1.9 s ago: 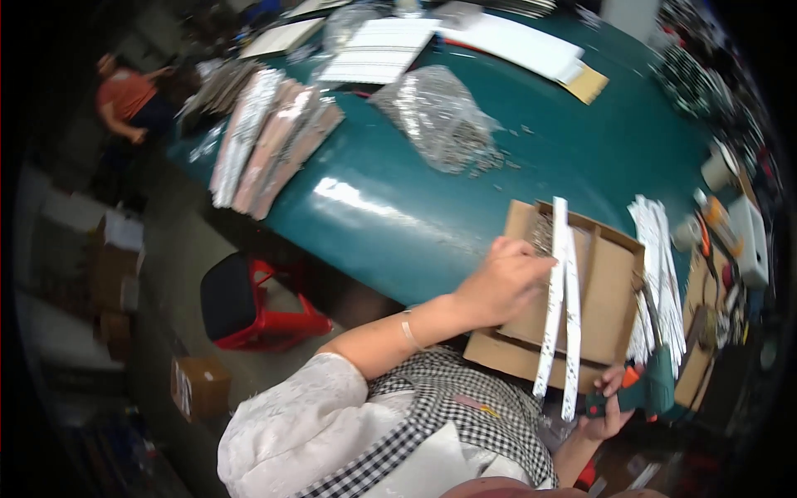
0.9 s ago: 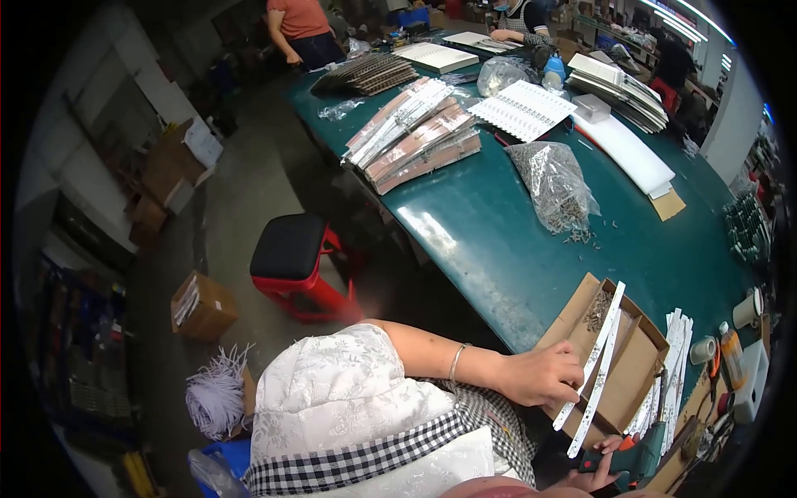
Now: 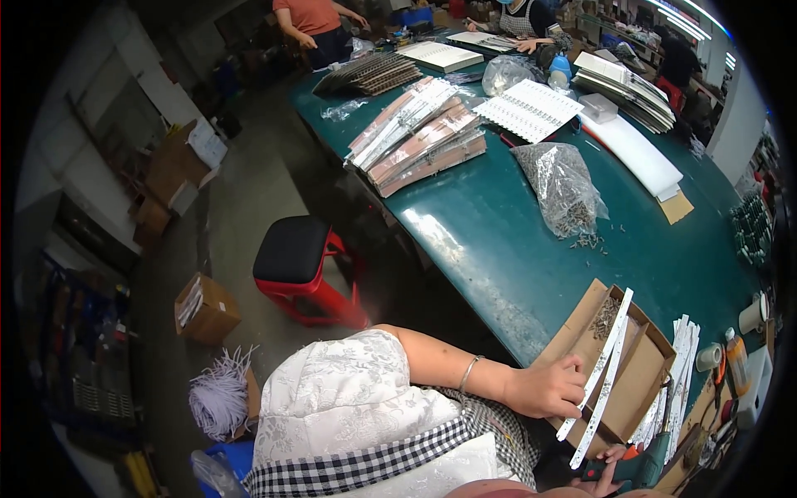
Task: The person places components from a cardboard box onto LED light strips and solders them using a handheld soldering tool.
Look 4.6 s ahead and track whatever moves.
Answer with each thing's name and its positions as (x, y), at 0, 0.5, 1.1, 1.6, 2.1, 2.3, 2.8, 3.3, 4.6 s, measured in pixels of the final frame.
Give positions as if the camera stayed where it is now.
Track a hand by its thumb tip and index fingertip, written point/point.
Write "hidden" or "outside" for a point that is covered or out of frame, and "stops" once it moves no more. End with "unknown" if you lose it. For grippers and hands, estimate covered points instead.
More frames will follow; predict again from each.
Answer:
left hand: (569, 412)/(574, 413) (566, 411)/(574, 411) (561, 394)/(563, 388) (555, 306)/(550, 302) (554, 308)/(548, 302) (553, 310)/(548, 305) (549, 304)/(545, 301) (592, 319)/(607, 328) (558, 322)/(555, 328)
right hand: (601, 468)/(624, 457) (603, 469)/(631, 453) (598, 472)/(621, 461) (609, 455)/(633, 439) (598, 462)/(631, 451) (611, 453)/(642, 439) (607, 452)/(640, 433) (607, 452)/(637, 433) (610, 448)/(628, 442)

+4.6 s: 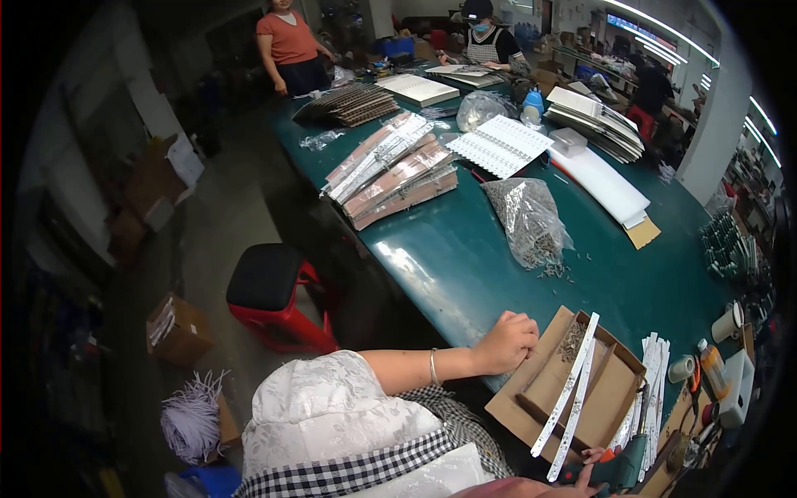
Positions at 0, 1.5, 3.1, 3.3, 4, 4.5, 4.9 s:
left hand: (528, 347)/(525, 353) (527, 346)/(525, 353) (522, 339)/(522, 346) (517, 331)/(519, 337) (510, 324)/(513, 330) (515, 330)/(519, 335) (516, 331)/(519, 338)

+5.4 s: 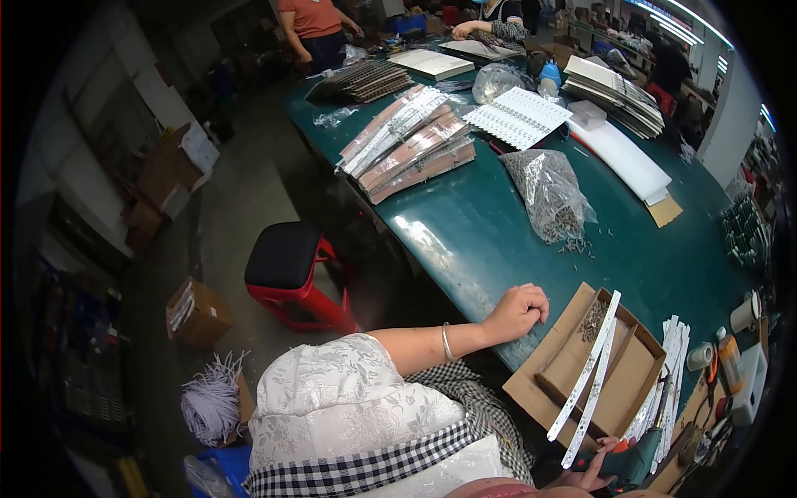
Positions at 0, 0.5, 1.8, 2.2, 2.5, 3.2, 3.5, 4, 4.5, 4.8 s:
white LED strip: (589, 366) (589, 366) (544, 296) (495, 255) stops
left hand: (535, 311)/(539, 318) (530, 310)/(536, 313) (525, 349)/(539, 347) (494, 294)/(503, 294) (491, 295)/(499, 294) (507, 309)/(520, 306) (538, 332)/(546, 330) (551, 307)/(554, 305) (570, 267)/(573, 260) (569, 263)/(569, 257)

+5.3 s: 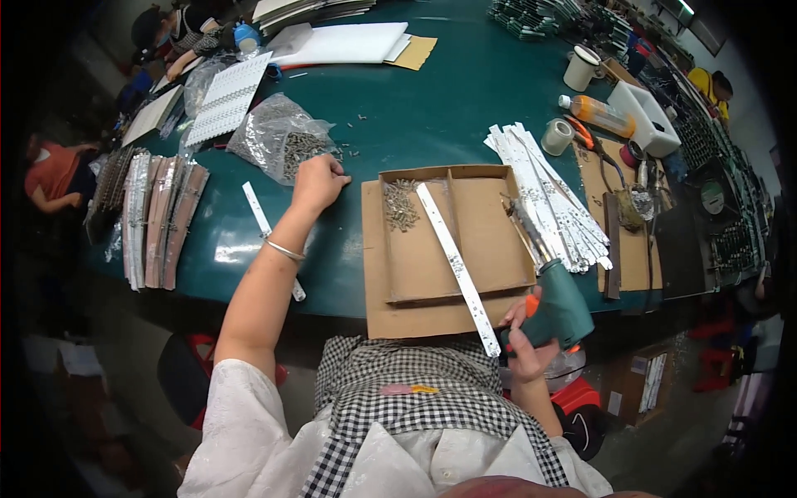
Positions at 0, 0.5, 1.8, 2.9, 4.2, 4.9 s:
green soldering gun: (559, 308) (546, 312) (565, 248) (712, 161) (577, 281) (564, 280)
left hand: (348, 178)/(339, 172) (345, 178)/(341, 173) (269, 191)/(259, 156) (130, 178)/(133, 166) (483, 345)/(477, 331) (473, 337)/(475, 322)
right hand: (512, 331)/(536, 284) (489, 344)/(519, 295) (513, 279)/(542, 238) (720, 143)/(711, 122) (505, 322)/(529, 279) (502, 310)/(527, 269)

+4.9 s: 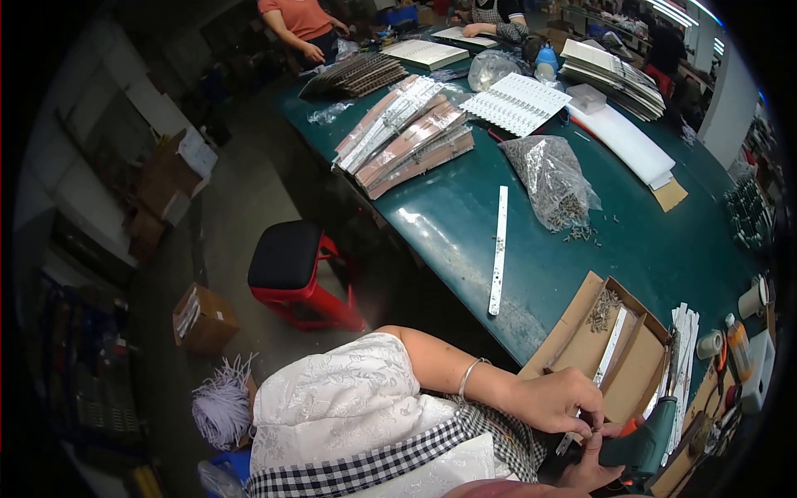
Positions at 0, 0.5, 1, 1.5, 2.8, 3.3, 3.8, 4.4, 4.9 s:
green soldering gun: (649, 441) (646, 433) (645, 429) (627, 444) (619, 461) stops
left hand: (585, 435)/(596, 425) (584, 431)/(591, 425) (588, 427)/(594, 419) (581, 412)/(589, 406) (586, 362)/(591, 363) stops
right hand: (602, 431)/(635, 417) (592, 432)/(623, 418) (602, 423)/(635, 413) (597, 430)/(630, 421) (581, 455)/(615, 438) (583, 459)/(613, 439) (581, 459)/(611, 437) (589, 475)/(611, 450) (583, 476)/(599, 453)

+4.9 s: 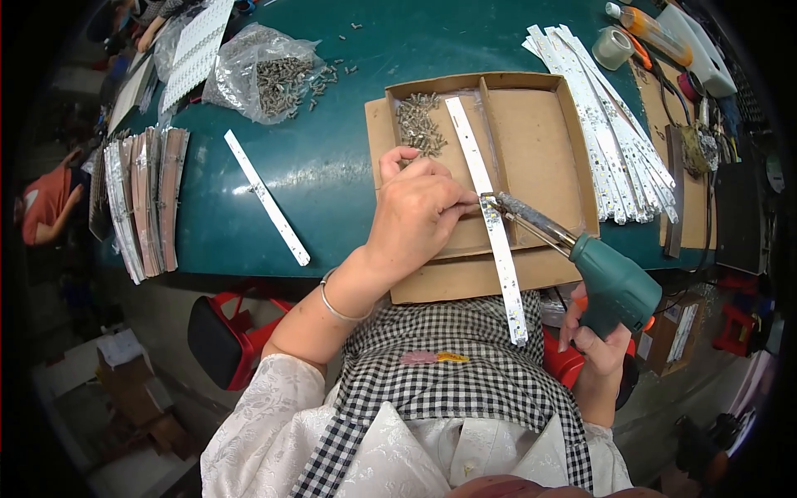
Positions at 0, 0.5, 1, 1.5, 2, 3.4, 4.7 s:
green soldering gun: (614, 284) (614, 280) (619, 278) (633, 273) (681, 281) (658, 159) (679, 161)
white LED strip: (492, 215) (492, 215) (492, 215) (492, 215) (492, 215) (234, 230) (223, 232)
left hand: (463, 205)/(470, 202) (463, 204)/(470, 202) (463, 205)/(469, 203) (463, 205)/(469, 202) (456, 233)/(476, 213) (279, 245)/(271, 234) (258, 232)/(258, 218)
right hand: (580, 333)/(582, 283) (580, 330)/(588, 277) (584, 330)/(592, 273) (602, 323)/(611, 257) (636, 325)/(649, 253) (646, 178)/(675, 161) (650, 187)/(678, 175)

